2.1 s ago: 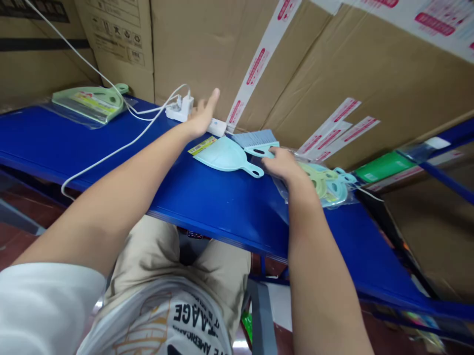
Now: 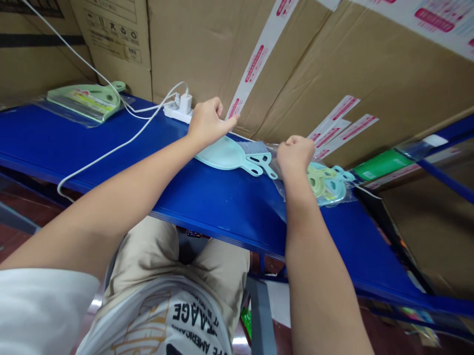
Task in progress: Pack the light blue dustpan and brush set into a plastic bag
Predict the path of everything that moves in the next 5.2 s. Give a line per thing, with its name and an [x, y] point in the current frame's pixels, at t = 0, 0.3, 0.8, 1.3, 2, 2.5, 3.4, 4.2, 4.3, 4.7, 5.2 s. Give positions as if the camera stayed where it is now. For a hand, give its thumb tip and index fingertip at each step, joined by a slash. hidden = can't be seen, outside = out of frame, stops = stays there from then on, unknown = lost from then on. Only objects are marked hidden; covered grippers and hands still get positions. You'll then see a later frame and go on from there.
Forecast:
light blue hand brush: [257, 154] [257, 154] [255, 154] [257, 144] [254, 133] [244, 141] [227, 148] [223, 153] stops
left hand: [234, 118]/[221, 118] [233, 122]/[221, 129] [225, 127]/[218, 130] [238, 120]/[228, 105] [216, 109]/[207, 115] [211, 115]/[211, 117] [206, 112]/[206, 115] [207, 115]/[210, 120] stops
right hand: [282, 150]/[278, 149] [258, 162]/[267, 169] [261, 171]/[263, 174] [266, 155]/[263, 160] [266, 149]/[266, 153] [259, 154]/[260, 157] [245, 159]/[246, 160] [241, 165]/[246, 164] stops

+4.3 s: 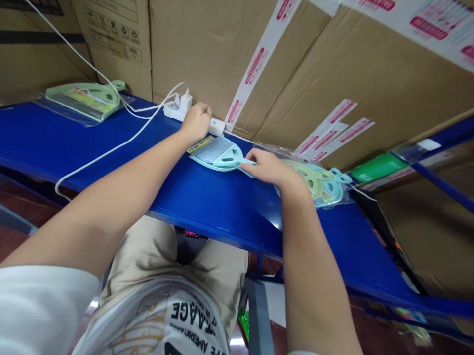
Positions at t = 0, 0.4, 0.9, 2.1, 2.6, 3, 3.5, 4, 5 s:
light blue hand brush: [223, 154] [223, 154] [223, 154] [224, 155] [225, 156] [225, 158] [220, 160] [221, 162] [221, 167]
left hand: [207, 116]/[210, 121] [206, 118]/[211, 121] [207, 117]/[211, 122] [215, 133]/[220, 132] [225, 151]/[231, 151] [227, 163]/[233, 161] [228, 158]/[230, 157] [226, 157]/[228, 155] [231, 166]/[230, 169]
right hand: [240, 166]/[244, 165] [239, 166]/[244, 165] [239, 166]/[244, 165] [240, 166]/[244, 166] [238, 170]/[243, 166] [240, 171]/[242, 164] [238, 171]/[239, 149] [239, 169]/[240, 150] [238, 165]/[239, 165]

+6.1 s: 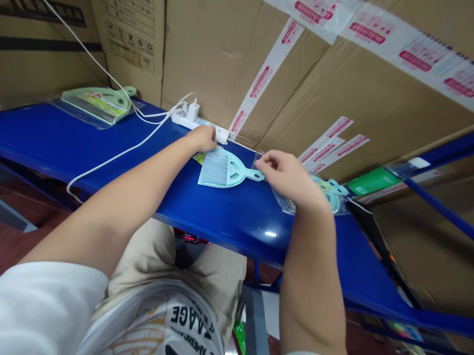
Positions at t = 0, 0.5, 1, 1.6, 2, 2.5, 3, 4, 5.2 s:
light blue dustpan: [225, 171] [225, 171] [225, 171] [225, 173] [233, 172] [246, 171] [234, 168] [234, 169] [236, 172]
light blue hand brush: [227, 172] [227, 172] [227, 172] [227, 173] [236, 172] [249, 171] [237, 170] stops
yellow paper label: [201, 157] [201, 157] [201, 157] [207, 154] [208, 153] [208, 153] [215, 149] [218, 150] [253, 147]
left hand: [214, 146]/[215, 144] [212, 150]/[214, 147] [206, 149]/[213, 148] [206, 150]/[212, 151] [207, 149]/[211, 150] [215, 155]/[211, 144] [211, 156]/[210, 142] [212, 159]/[214, 143] [256, 155]/[255, 141]
right hand: [246, 173]/[248, 181] [171, 246]/[172, 237] [179, 252]/[179, 253] [235, 182]/[239, 170] [252, 177]/[250, 166] [266, 171]/[262, 170] [252, 172]/[250, 172] [250, 173]/[250, 173] [247, 146]/[251, 152]

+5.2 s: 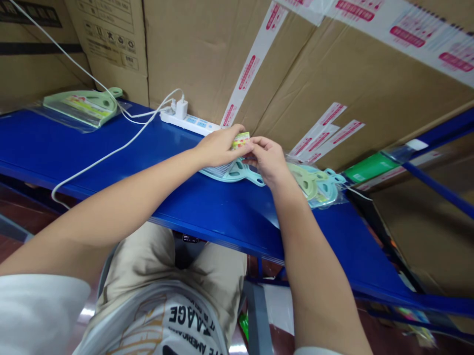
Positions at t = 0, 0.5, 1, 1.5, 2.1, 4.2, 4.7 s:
yellow paper label: [240, 141] [243, 144] [254, 147] [237, 149] [223, 163] stops
clear plastic bag: [272, 187] [272, 187] [272, 187] [272, 187] [272, 187] [271, 171] [269, 170]
left hand: [246, 149]/[245, 135] [232, 152]/[233, 142] [217, 132]/[216, 125] [239, 146]/[239, 138] [224, 158]/[224, 158] unknown
right hand: [237, 141]/[242, 146] [244, 134]/[250, 145] [259, 132]/[264, 144] [251, 137]/[253, 145] [259, 144]/[260, 148] [261, 163]/[265, 157] [260, 163]/[263, 158]

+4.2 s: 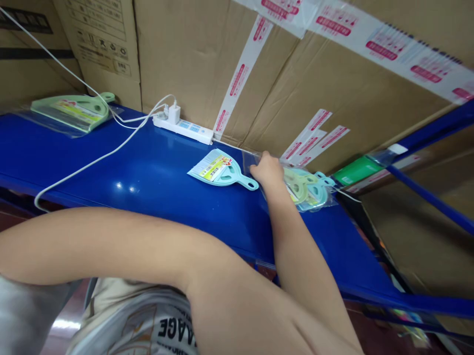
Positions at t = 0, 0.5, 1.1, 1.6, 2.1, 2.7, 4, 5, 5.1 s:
light blue dustpan: [218, 170] [218, 170] [219, 169] [219, 167] [208, 163] [204, 161] [203, 163] [200, 165] [200, 166]
light blue hand brush: [221, 171] [221, 171] [225, 173] [225, 172] [214, 166] [209, 163] [207, 163] stops
yellow paper label: [216, 168] [216, 168] hidden hidden [207, 154] [204, 155] [195, 169] stops
clear plastic bag: [261, 176] [259, 175] [260, 177] [260, 179] [251, 174] [246, 174] [237, 173] [232, 174] [232, 174]
right hand: [254, 167]/[258, 161] [253, 167]/[256, 162] [258, 176]/[259, 170] [261, 186]/[257, 182] [250, 173]/[249, 168] [243, 172]/[242, 166] [233, 170]/[229, 160] [259, 162]/[256, 165] [261, 167]/[257, 170]

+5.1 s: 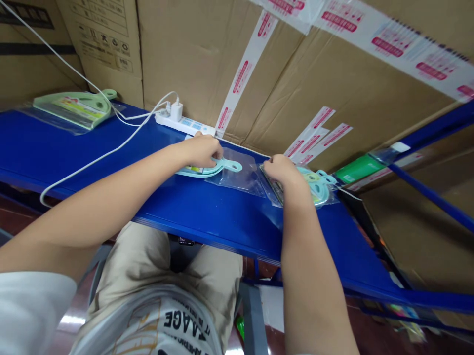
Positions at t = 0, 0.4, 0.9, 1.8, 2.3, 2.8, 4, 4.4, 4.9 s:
light blue dustpan: [202, 163] [202, 163] [204, 164] [213, 164] [224, 159] [232, 157] [234, 155] stops
light blue hand brush: [207, 163] [206, 163] [209, 164] [217, 164] [227, 159] [236, 157] [238, 155] stops
yellow paper label: [196, 167] [195, 166] [197, 168] [207, 166] [219, 158] [227, 156] [230, 153] stops
clear plastic bag: [234, 172] [228, 166] [228, 166] [227, 163] [229, 161] [228, 158] [231, 157] stops
left hand: [210, 163]/[218, 163] [211, 162]/[218, 163] [212, 165]/[222, 153] [218, 157]/[222, 155] [215, 151]/[222, 151] unknown
right hand: [263, 164]/[259, 167] [247, 169]/[247, 161] [243, 167]/[247, 160] [246, 164]/[250, 156] [254, 165]/[255, 157] [262, 164]/[262, 158] [265, 162]/[265, 156] stops

